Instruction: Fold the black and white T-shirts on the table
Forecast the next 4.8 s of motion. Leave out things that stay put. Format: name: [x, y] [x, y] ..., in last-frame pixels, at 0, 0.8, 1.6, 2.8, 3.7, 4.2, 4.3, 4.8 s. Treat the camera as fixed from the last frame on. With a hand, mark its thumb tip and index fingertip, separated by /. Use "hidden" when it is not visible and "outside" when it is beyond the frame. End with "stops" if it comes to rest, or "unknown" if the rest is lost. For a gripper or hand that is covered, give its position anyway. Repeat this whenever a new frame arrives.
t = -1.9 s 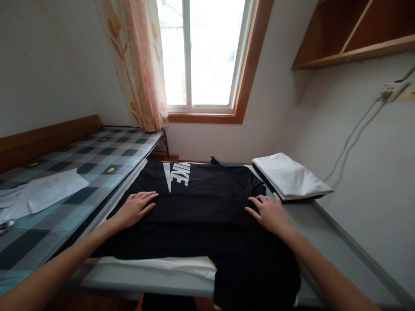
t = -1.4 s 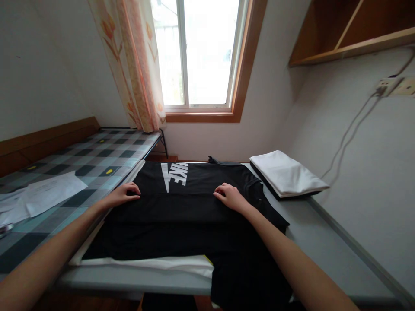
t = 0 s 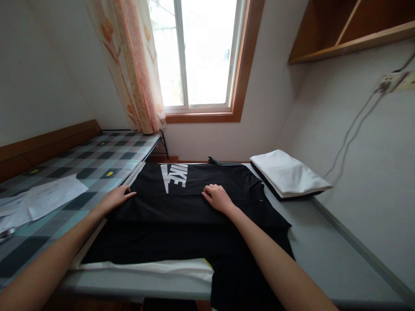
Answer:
black Nike T-shirt: [198, 218] [198, 217] [198, 226] [195, 220] [197, 220] [197, 223] [196, 222] [194, 220]
left hand: [137, 193]/[130, 196] [186, 181]/[184, 174] unknown
right hand: [203, 193]/[205, 195] [202, 195]/[204, 187] [199, 206]/[202, 192] [217, 165]/[210, 160] [221, 183]/[220, 180] [245, 170]/[244, 166] [243, 172]/[245, 167] [242, 177]/[245, 170]

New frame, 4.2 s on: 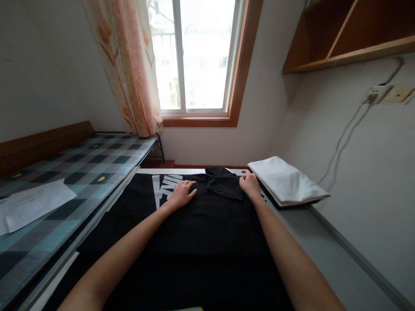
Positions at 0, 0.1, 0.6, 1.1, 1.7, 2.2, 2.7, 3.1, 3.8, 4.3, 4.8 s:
left hand: [196, 189]/[196, 183] [203, 185]/[203, 180] [214, 187]/[216, 181] [208, 186]/[212, 179] [209, 183]/[211, 179] [205, 183]/[210, 179] [208, 184]/[211, 180] [208, 183]/[210, 181] [207, 182]/[211, 179] [208, 182]/[212, 176] [217, 185]/[218, 177]
right hand: [243, 177]/[242, 173] [241, 179]/[243, 174] [240, 184]/[242, 177] [237, 190]/[236, 187] [246, 185]/[247, 180] [244, 188]/[245, 183] [244, 186]/[243, 181] [243, 187]/[242, 185] [242, 187]/[243, 185] [247, 185]/[245, 182] [246, 184]/[246, 180]

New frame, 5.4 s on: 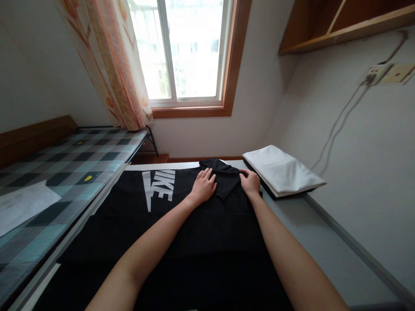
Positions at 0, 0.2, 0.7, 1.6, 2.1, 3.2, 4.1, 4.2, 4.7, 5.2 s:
black Nike T-shirt: [184, 230] [184, 230] [185, 229] [186, 228] [187, 228] [187, 220] [188, 220] [189, 220] [187, 229] [188, 229]
left hand: [217, 183]/[216, 175] [219, 186]/[217, 175] [219, 187]/[218, 175] [210, 181]/[207, 170] [160, 178]/[157, 171] [145, 170]/[144, 165] [123, 174]/[125, 174] [123, 175]/[125, 174] [101, 198]/[106, 195] [123, 213]/[132, 209]
right hand: [242, 174]/[240, 170] [243, 172]/[241, 170] [219, 179]/[222, 171] [223, 180]/[224, 171] [224, 179]/[225, 171] [224, 173]/[228, 164] [233, 172]/[231, 170] [235, 171]/[232, 169] [250, 185]/[248, 185] [251, 192]/[248, 192]

